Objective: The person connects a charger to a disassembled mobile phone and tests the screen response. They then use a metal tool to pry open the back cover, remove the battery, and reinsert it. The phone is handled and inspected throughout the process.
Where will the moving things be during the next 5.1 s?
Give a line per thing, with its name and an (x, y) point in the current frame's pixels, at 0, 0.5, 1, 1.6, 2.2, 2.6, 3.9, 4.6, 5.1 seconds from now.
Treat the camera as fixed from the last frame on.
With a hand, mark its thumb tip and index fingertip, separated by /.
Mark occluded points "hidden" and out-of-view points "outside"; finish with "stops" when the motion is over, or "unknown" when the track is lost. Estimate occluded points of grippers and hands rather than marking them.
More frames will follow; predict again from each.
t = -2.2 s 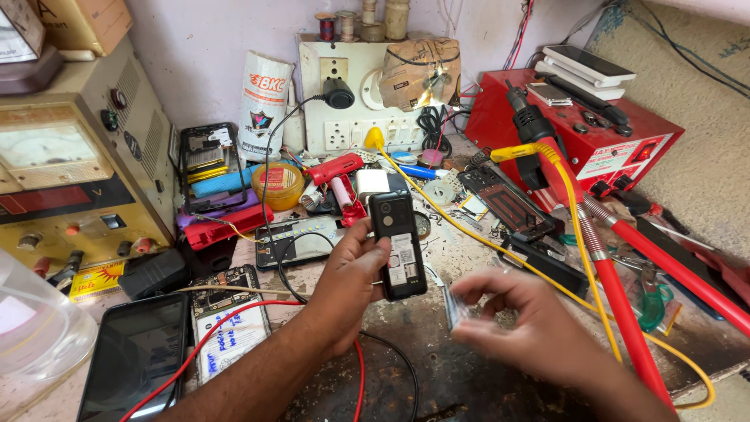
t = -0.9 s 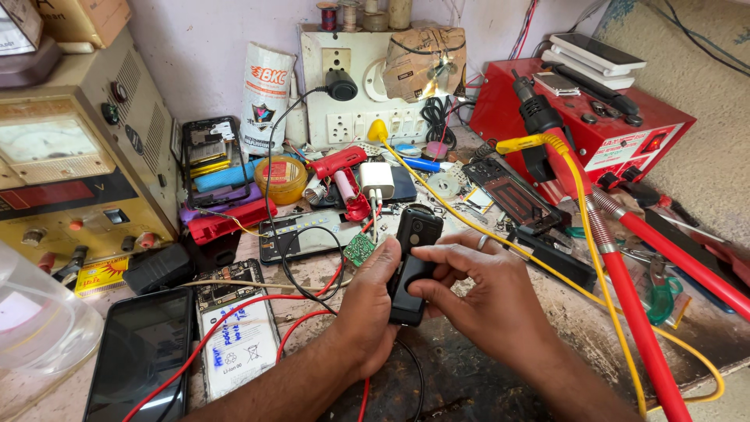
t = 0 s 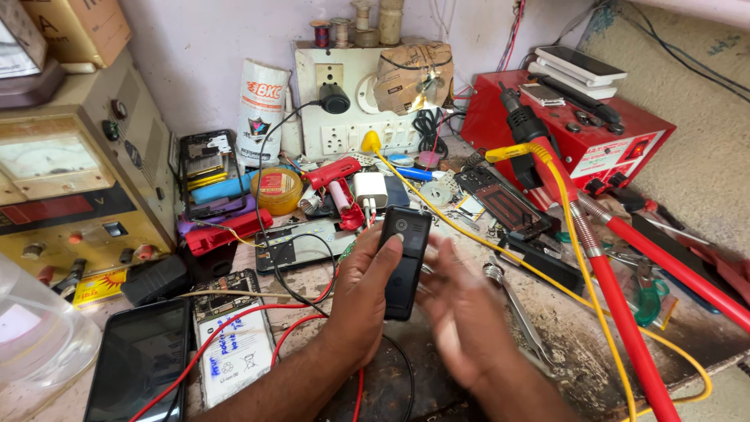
small black keypad phone: (401, 263) (405, 259) (404, 261) (401, 259) (401, 272) (395, 272) (406, 288) (424, 297) (429, 299)
black phone back cover: (541, 264) (541, 264) (541, 264) (541, 264) (520, 246) (517, 257) (457, 287) (489, 290) (489, 290)
left hand: (392, 239)/(407, 229) (406, 250)/(413, 249) (404, 253)/(413, 247) (399, 246)/(412, 234) (405, 253)/(417, 242) (404, 269)/(407, 241) (403, 280)/(401, 257) (432, 305)/(406, 245) (436, 312)/(400, 246)
right hand: (448, 239)/(428, 239) (424, 251)/(399, 251) (417, 254)/(394, 247) (417, 256)/(404, 253) (557, 265)/(540, 253) (554, 252)/(546, 241) (462, 311)/(470, 290) (414, 355)/(445, 299) (429, 361)/(453, 308)

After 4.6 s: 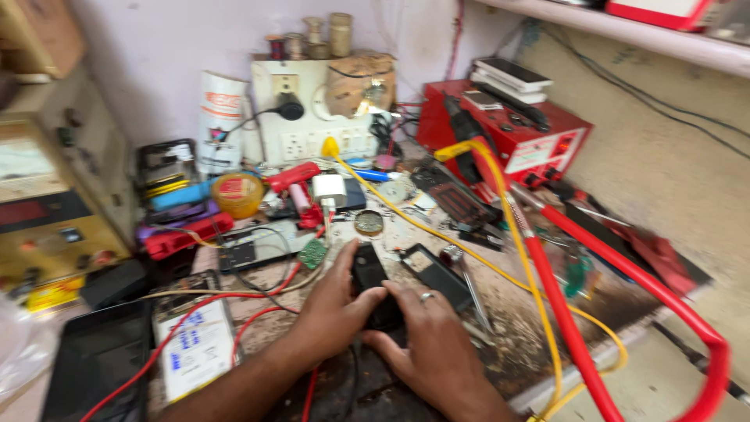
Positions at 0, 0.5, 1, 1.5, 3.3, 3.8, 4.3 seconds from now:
small black keypad phone: (375, 285) (385, 295) (383, 298) (365, 313) hidden hidden (356, 284)
left hand: (383, 293)/(358, 241) (388, 299)/(353, 242) (388, 298)/(352, 241) (374, 313)/(355, 262) outside outside outside
right hand: (366, 337)/(392, 284) (380, 341)/(400, 292) (383, 337)/(397, 290) (376, 335)/(393, 292) unknown

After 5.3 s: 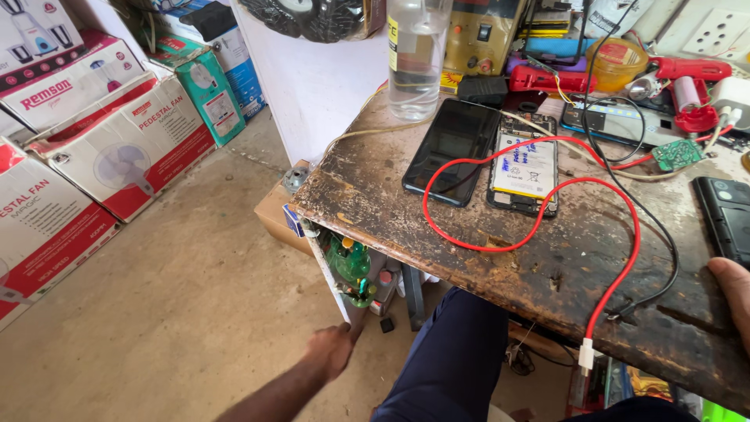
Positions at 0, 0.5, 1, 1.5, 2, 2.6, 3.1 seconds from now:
small black keypad phone: (727, 218) (709, 222) (743, 228) outside stops
yellow-green screwdriver: hidden hidden (458, 270) outside outside outside outside
left hand: (349, 347)/(361, 326) (360, 308)/(360, 302) (455, 278)/(439, 247) outside outside outside outside
right hand: (700, 265)/(726, 262) (692, 265)/(736, 257) (699, 269)/outside outside outside outside outside

